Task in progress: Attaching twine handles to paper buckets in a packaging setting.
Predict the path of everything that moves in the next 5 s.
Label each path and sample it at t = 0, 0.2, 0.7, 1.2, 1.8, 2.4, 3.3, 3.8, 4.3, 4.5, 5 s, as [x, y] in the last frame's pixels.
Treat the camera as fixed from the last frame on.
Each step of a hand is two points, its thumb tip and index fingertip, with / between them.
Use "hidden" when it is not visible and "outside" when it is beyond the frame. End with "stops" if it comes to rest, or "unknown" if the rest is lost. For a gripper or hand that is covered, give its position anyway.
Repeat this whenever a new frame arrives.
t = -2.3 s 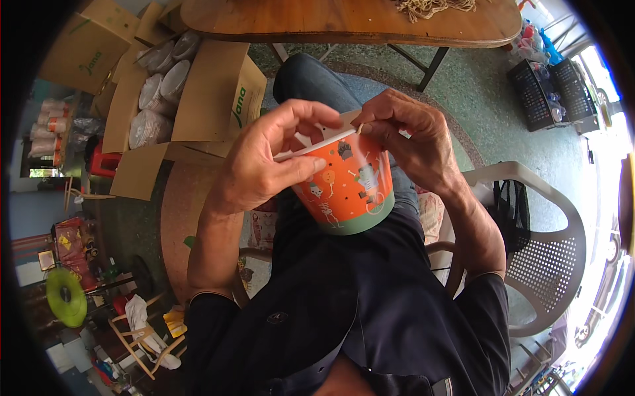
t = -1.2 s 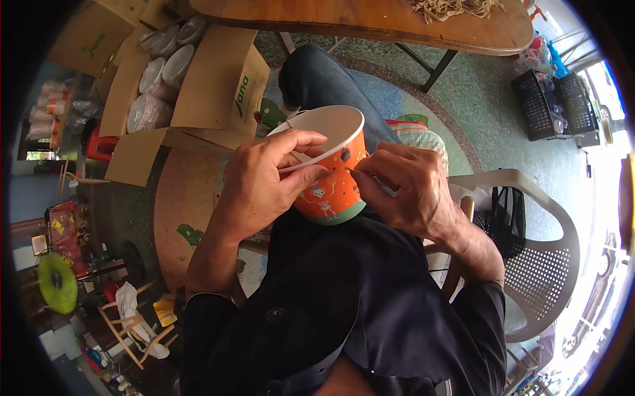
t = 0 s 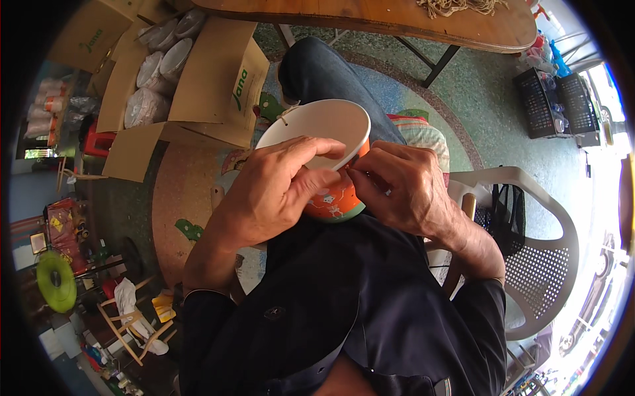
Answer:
piece of tan twine: [349, 166] [346, 168] [358, 149] [370, 132] [343, 147] [350, 139] [342, 130] [349, 131] [352, 131] stops
left hand: [330, 172]/[340, 148] [331, 162]/[348, 149] [342, 161]/[346, 160] [328, 158]/[336, 160] [338, 137]/[336, 146] [348, 164]/[346, 166] [341, 147]/[337, 150] [330, 159]/[329, 146] [323, 183]/[325, 163] [319, 173]/[317, 154] [337, 149]/[335, 129]
right hand: [360, 175]/[356, 164] [361, 178]/[354, 165] [359, 181]/[362, 172] [390, 137]/[376, 107] [382, 154]/[366, 134] [370, 131]/[369, 135] [352, 172]/[352, 154] [364, 172]/[363, 166] [371, 169]/[370, 161] [371, 167]/[369, 158] [362, 178]/[357, 170]

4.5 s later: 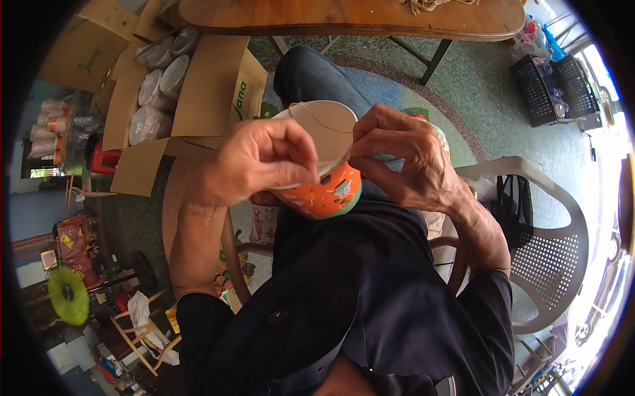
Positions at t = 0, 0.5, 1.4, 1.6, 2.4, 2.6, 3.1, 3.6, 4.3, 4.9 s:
left hand: [311, 177]/[309, 159] [327, 152]/[324, 133] [336, 153]/[332, 146] [334, 147]/[322, 142] [331, 144]/[331, 138] [329, 147]/[333, 141] [341, 158]/[342, 161] [340, 153]/[341, 156] [326, 162]/[334, 149] [357, 172]/[355, 156]
right hand: [363, 167]/[359, 159] [354, 179]/[348, 171] [353, 159]/[349, 155] [353, 160]/[354, 159] [355, 159]/[358, 159] [355, 156]/[357, 156] [359, 157]/[358, 150] [360, 170]/[362, 161] [366, 168]/[362, 164] [375, 157]/[373, 156]

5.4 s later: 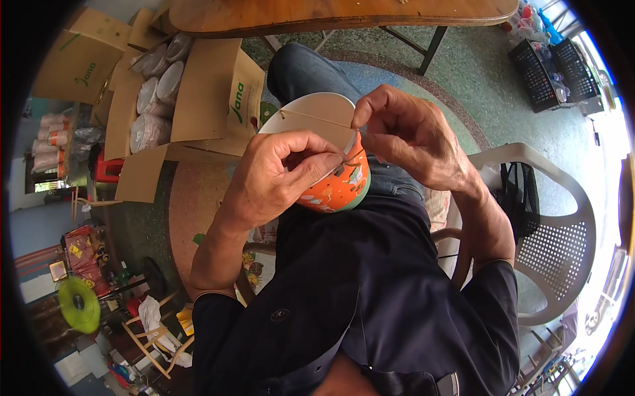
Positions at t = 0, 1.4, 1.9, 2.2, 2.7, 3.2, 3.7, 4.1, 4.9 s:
orange printed paper bucket: [319, 152] [318, 154] [318, 153] [315, 153] [328, 143] [280, 108] outside outside outside
piece of tan twine: [335, 124] [335, 119] [340, 119] [338, 117] [360, 150] [293, 86] outside outside outside
left hand: [334, 158]/[338, 158] [325, 160]/[322, 163] [337, 158]/[326, 152] [355, 163]/[349, 154] [318, 193]/[312, 193] [216, 61]/[213, 65] outside outside outside
right hand: [370, 141]/[362, 129] [363, 159]/[359, 149] [374, 155]/[375, 147] [366, 161]/[373, 147] [395, 110]/[401, 104] [335, 192]/[328, 114] unknown

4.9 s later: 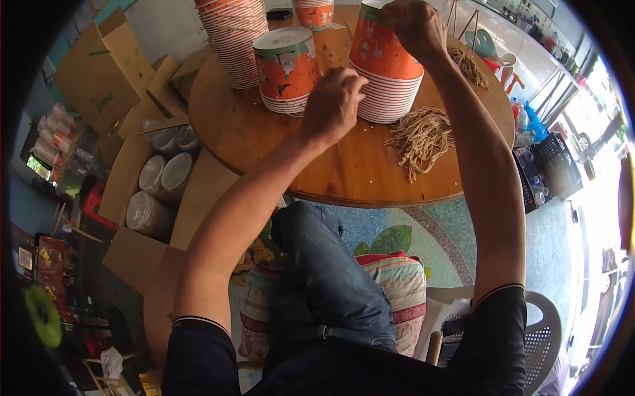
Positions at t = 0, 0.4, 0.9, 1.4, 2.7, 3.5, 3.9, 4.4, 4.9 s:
orange printed paper bucket: [385, 42] [369, 42] [385, 21] [358, 67] [352, 335] [345, 336] [340, 332] [339, 332] [333, 321]
left hand: [362, 93]/[364, 78] [366, 97]/[377, 80] [367, 99]/[373, 85] [377, 125]/[341, 79] [324, 334]/[329, 314] [347, 342]/[352, 313] [333, 341]/[333, 316] [328, 343]/[332, 320] [318, 330]/[318, 314]
right hand: [387, 13]/[390, 13] [373, 5]/[375, 6] outside [439, 82]/[429, 78] [425, 153]/[424, 152] [436, 143]/[433, 139] [473, 111]/[460, 97] unknown

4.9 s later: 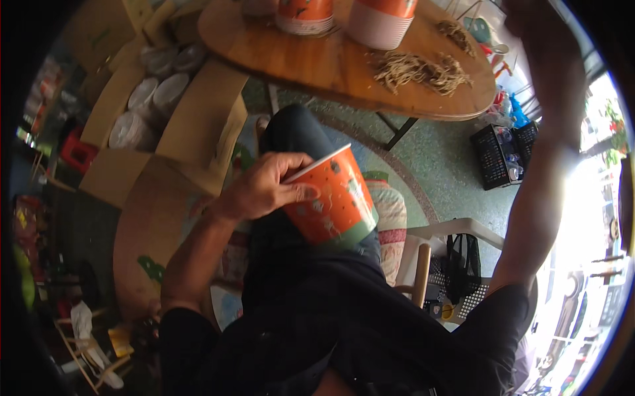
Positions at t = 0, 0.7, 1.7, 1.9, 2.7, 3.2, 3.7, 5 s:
orange printed paper bucket: [331, 199] [309, 182] [311, 197] [311, 197] [315, 204] [310, 202] stops
piece of tan twine: hidden [346, 194] [332, 202] [327, 203] [336, 201] [328, 205] stops
left hand: [323, 192]/[320, 184] [313, 197]/[320, 171] [327, 200]/[323, 198] [321, 195]/[317, 201] [316, 187]/[319, 175] [317, 192]/[323, 181] [319, 197]/[324, 188] [314, 200]/[314, 205]
right hand: [520, 17]/[512, 12] [353, 200]/[357, 196] [336, 213]/[337, 198] [334, 214]/[336, 202] [342, 207]/[344, 203] [334, 211]/[337, 208] [334, 213]/[337, 209] [340, 210]/[335, 193]

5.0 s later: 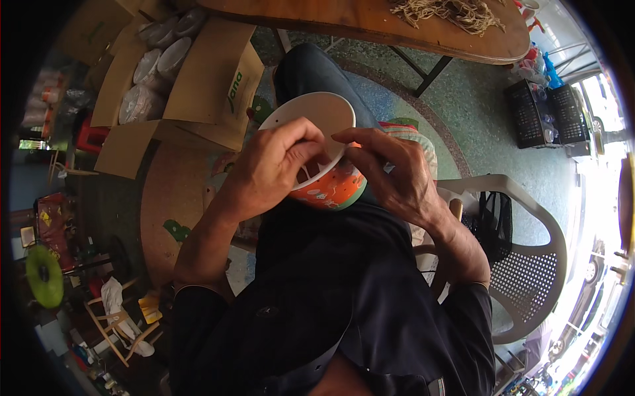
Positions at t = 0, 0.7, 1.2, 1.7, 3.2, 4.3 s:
piece of tan twine: [343, 152] [352, 158] [361, 149] [367, 133] [370, 138] [363, 161]
left hand: [322, 144]/[323, 150] [337, 113]/[336, 120] [362, 148]/[358, 169] [360, 134]/[358, 156] [362, 136]/[356, 161] [362, 178]/[365, 151]
right hand: [352, 155]/[347, 135] [381, 155]/[365, 125] [387, 135]/[374, 135] [361, 169]/[367, 138] [376, 163]/[369, 147] [376, 172]/[372, 165]

